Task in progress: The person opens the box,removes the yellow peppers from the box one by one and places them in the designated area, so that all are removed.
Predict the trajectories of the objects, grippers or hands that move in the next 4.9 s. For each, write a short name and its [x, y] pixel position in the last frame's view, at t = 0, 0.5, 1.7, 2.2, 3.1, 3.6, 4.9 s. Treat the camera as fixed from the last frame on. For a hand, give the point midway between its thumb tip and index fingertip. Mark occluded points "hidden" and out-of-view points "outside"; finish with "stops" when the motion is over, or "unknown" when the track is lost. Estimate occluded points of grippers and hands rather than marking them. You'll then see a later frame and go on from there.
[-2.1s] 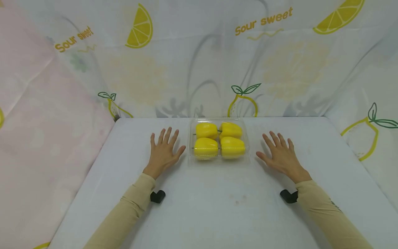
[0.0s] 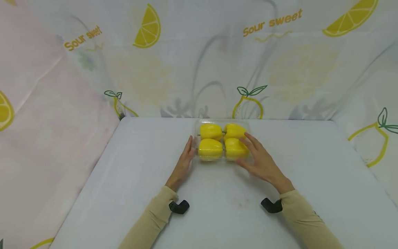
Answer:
left hand: [189, 142] [195, 148] stops
right hand: [235, 151] [232, 152] [235, 153] [237, 154] [241, 156] stops

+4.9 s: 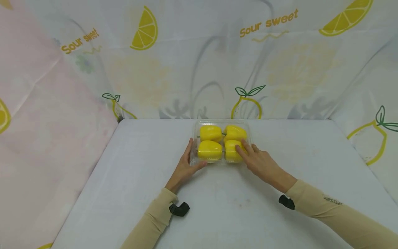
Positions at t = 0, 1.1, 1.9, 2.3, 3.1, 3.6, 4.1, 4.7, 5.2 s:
clear plastic clamshell box: [223, 142] [223, 143] [224, 142] [224, 141] [224, 134] [224, 132] stops
right hand: [240, 155] [240, 154] [247, 135] [252, 124] [252, 106] [250, 105] [248, 109] [247, 112] [246, 117]

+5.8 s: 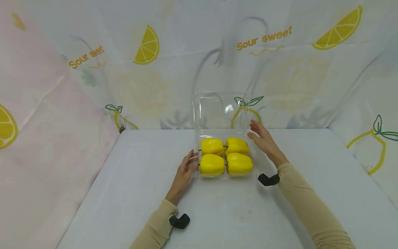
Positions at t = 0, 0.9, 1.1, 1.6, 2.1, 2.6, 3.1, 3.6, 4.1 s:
right hand: [247, 126] [248, 137] [245, 140] [238, 151] [234, 159] [231, 162] stops

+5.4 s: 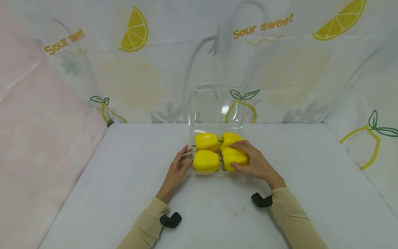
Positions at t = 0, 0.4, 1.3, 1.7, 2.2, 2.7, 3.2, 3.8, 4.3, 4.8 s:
yellow bell pepper: [235, 158] [236, 159] [241, 154] [244, 150] [246, 146] [248, 140] [252, 137] [255, 136] [258, 136] [259, 138]
right hand: [227, 157] [228, 157] [236, 149] [241, 145] [244, 142] [250, 136] [255, 133] [259, 132] [263, 131] [263, 133]

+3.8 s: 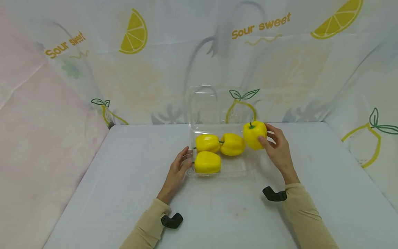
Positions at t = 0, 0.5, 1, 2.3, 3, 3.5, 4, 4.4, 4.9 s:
yellow bell pepper: [255, 136] [258, 135] [259, 138] [260, 142] stops
right hand: [259, 131] [262, 130] [263, 132] [266, 135] [268, 136] [267, 137] [267, 136] [269, 134] [267, 132]

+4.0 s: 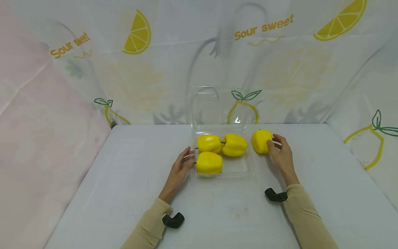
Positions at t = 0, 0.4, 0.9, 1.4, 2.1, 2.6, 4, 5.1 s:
right hand: [269, 137] [271, 135] [269, 133] [266, 133] [259, 135] [255, 138] [235, 144] [232, 146]

